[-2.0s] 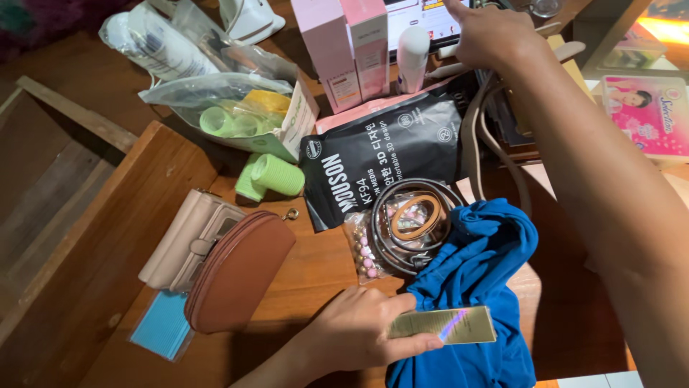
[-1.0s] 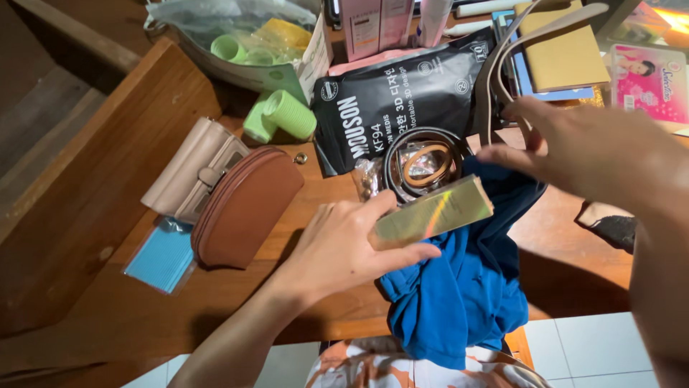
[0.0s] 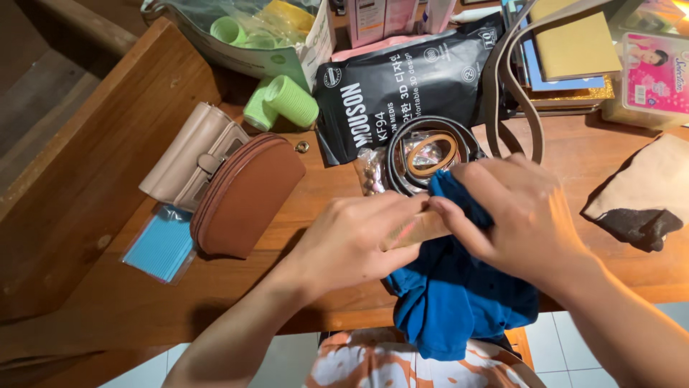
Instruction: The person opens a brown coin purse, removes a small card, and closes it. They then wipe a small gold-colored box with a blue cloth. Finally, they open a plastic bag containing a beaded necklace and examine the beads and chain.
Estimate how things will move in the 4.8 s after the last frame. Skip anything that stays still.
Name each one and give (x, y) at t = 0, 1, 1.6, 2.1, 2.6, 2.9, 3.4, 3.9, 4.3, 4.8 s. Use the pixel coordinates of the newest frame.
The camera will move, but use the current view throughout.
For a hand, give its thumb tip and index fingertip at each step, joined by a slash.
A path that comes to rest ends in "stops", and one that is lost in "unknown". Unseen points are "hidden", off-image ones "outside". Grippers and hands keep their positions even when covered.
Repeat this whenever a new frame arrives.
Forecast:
gold holographic box: (418, 228) (426, 250) (295, 208) (259, 192) (257, 208) stops
blue cloth: (463, 278) (474, 281) (481, 269) (479, 266) (562, 262) (527, 235) (532, 250) (521, 261) stops
brown coin purse: (248, 195) (248, 195) (248, 195) (205, 185) (211, 184) stops
beige wallet: (193, 156) (193, 156) (193, 156) (149, 147) (156, 144) stops
light blue card packet: (160, 245) (160, 245) (160, 245) (130, 243) (136, 241) stops
coiled black belt: (432, 153) (432, 153) (432, 153) (432, 153) (432, 153) (437, 164) (441, 164) (439, 160) (437, 162) (429, 171)
left hand: (412, 249)/(422, 200) (431, 261)/(428, 271) (301, 233)/(290, 217) (262, 217)/(259, 211) (394, 222)/(410, 193) (408, 207)/(423, 188) (406, 206)/(425, 182) (395, 202)/(416, 179) (410, 210)/(413, 186) (406, 178)/(413, 160)
right hand: (438, 204)/(453, 178) (514, 188)/(485, 179) (546, 165)/(521, 180) (544, 160)/(525, 170) (530, 180)/(525, 166) (555, 110)/(575, 80) (517, 157)/(535, 141) (463, 176)/(447, 156) (445, 182)/(430, 166) (441, 176)/(431, 160)

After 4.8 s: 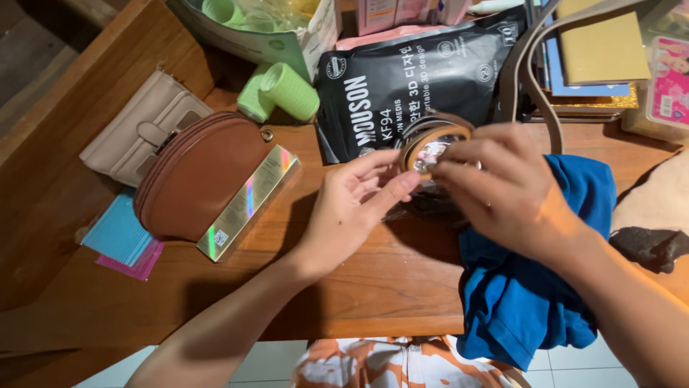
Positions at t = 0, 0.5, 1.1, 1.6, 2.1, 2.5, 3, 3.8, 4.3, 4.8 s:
coiled thin tan belt: (436, 149) (437, 156) (431, 152) (432, 174) (435, 183) (438, 168) (429, 166) (396, 147) (391, 150) (409, 178)
left hand: (411, 181)/(419, 161) (403, 175)/(414, 165) (397, 168)/(409, 174) (402, 180)/(411, 183) (407, 180)/(416, 183) (401, 176)/(423, 165) (388, 164)/(415, 159) (359, 137)/(377, 141) (349, 133)/(370, 143) (379, 155)/(395, 165)
right hand: (448, 180)/(440, 163) (498, 123)/(479, 94) (495, 134)/(480, 112) (476, 156)/(470, 120) (461, 171)/(453, 145) (468, 159)/(462, 133) (460, 165)/(454, 135) (454, 193)/(439, 177) (458, 186)/(444, 191) (452, 186)/(442, 187)

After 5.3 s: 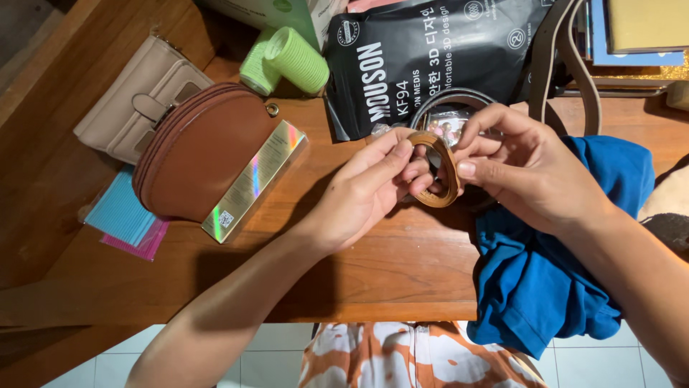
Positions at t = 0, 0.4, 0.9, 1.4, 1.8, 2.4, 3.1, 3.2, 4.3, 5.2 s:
coiled thin tan belt: (432, 168) (432, 165) (444, 162) (499, 96) (465, 133) (457, 148) (457, 137) (462, 135) hidden hidden
coiled black belt: (461, 142) (461, 142) (461, 142) (469, 146) (470, 145) (470, 147) (476, 132) (481, 131) (522, 117) (528, 114)
clear plastic zip bag: (402, 192) (402, 192) (402, 192) (402, 192) (402, 192) (402, 192) (402, 192) (402, 192) (396, 181) (463, 133)
pink, green and gold beaded necklace: (391, 192) (391, 192) (391, 192) (391, 192) (391, 192) (391, 192) (391, 192) (391, 192) (397, 175) (452, 106)
left hand: (404, 140)/(433, 146) (399, 139)/(420, 152) (415, 153)/(433, 157) (413, 188)/(441, 157) (399, 189)/(439, 159) (405, 188)/(438, 158) (423, 168)/(425, 128) (414, 161)/(405, 120) (368, 182)/(355, 157) (418, 179)/(434, 144)
right hand: (472, 170)/(468, 148) (470, 164)/(459, 145) (477, 158)/(474, 136) (527, 96)/(530, 81) (486, 134)/(484, 114) (472, 150)/(465, 126) (456, 193)/(464, 126) (465, 192)/(472, 123) (519, 178)/(517, 116) (609, 84)/(501, 95)

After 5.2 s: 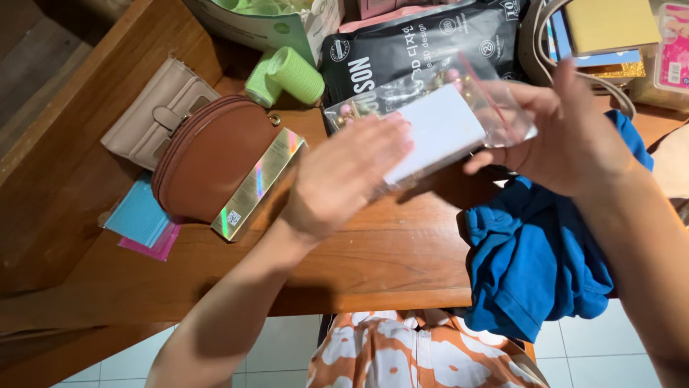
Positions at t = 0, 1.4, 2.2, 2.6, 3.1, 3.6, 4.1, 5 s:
clear plastic zip bag: (431, 127) (421, 135) (424, 157) (411, 192) (421, 182) (413, 170) (420, 179) (408, 185)
pink, green and gold beaded necklace: (415, 102) (424, 130) (430, 158) (422, 197) (400, 187) (381, 201) (410, 200) (414, 209)
left hand: (398, 171)/(407, 139) (388, 164)/(389, 139) (423, 200)/(415, 172) (417, 173)/(437, 135) (447, 174)/(417, 179) (425, 155)/(426, 162) (418, 160)/(424, 177) (428, 175)/(427, 193)
right hand: (545, 80)/(463, 96) (501, 116)/(493, 116) (463, 141)/(456, 129) (448, 172)/(447, 136) (436, 164)/(448, 132) (439, 150)/(442, 134) (432, 179)/(429, 185) (431, 182)/(434, 189)

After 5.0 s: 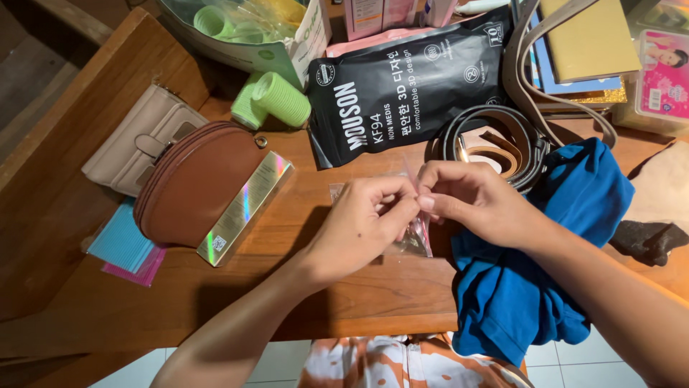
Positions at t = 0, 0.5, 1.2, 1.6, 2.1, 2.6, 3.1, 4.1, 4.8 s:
clear plastic zip bag: (401, 221) (398, 204) (403, 195) (400, 196) (402, 203) (404, 204) (403, 213) (425, 161) (408, 159)
pink, green and gold beaded necklace: (407, 232) (396, 204) (394, 196) (399, 200) (400, 207) (405, 205) (397, 212) (427, 159) (421, 151)
left hand: (420, 200)/(420, 217) (412, 204)/(399, 210) (406, 174)/(385, 131) (409, 201)/(398, 187) (403, 186)/(409, 197) (387, 182)/(404, 177) (391, 181)/(397, 182) (374, 180)/(402, 167) (360, 165)/(385, 163)
right hand: (424, 204)/(427, 210) (437, 192)/(432, 202) (456, 166)/(440, 162) (456, 179)/(440, 169) (461, 198)/(448, 191) (465, 193)/(452, 181) (457, 217)/(444, 208) (491, 140)/(475, 129) (477, 157)/(470, 141)

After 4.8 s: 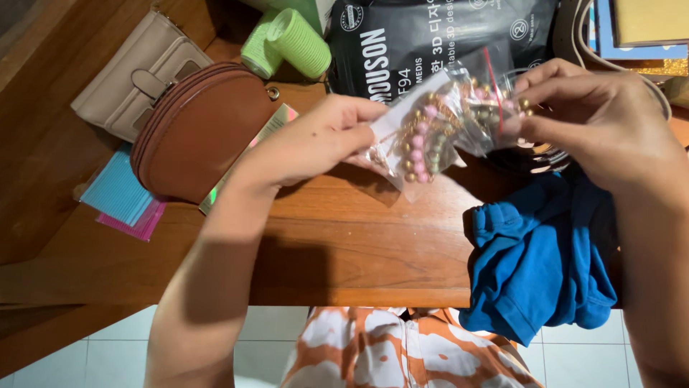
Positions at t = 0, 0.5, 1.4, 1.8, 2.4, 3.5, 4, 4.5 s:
clear plastic zip bag: (444, 124) (426, 99) (403, 130) stops
pink, green and gold beaded necklace: (452, 121) (492, 57) (535, 57) (469, 114) (475, 206) (447, 180) (446, 155) (443, 173)
left hand: (383, 131)/(410, 132) (362, 137)/(388, 141) (342, 80)/(316, 71) (439, 142)/(447, 134) (454, 191)/(482, 155) (430, 175)/(448, 148) (415, 151)/(431, 125) (402, 163)/(438, 152)
right hand: (513, 131)/(507, 113) (555, 65)/(541, 62) (631, 63)/(594, 59) (535, 108)/(507, 105) (539, 78)/(450, 123) (585, 67)/(580, 28) (629, 67)/(636, 0) (498, 130)/(509, 115)

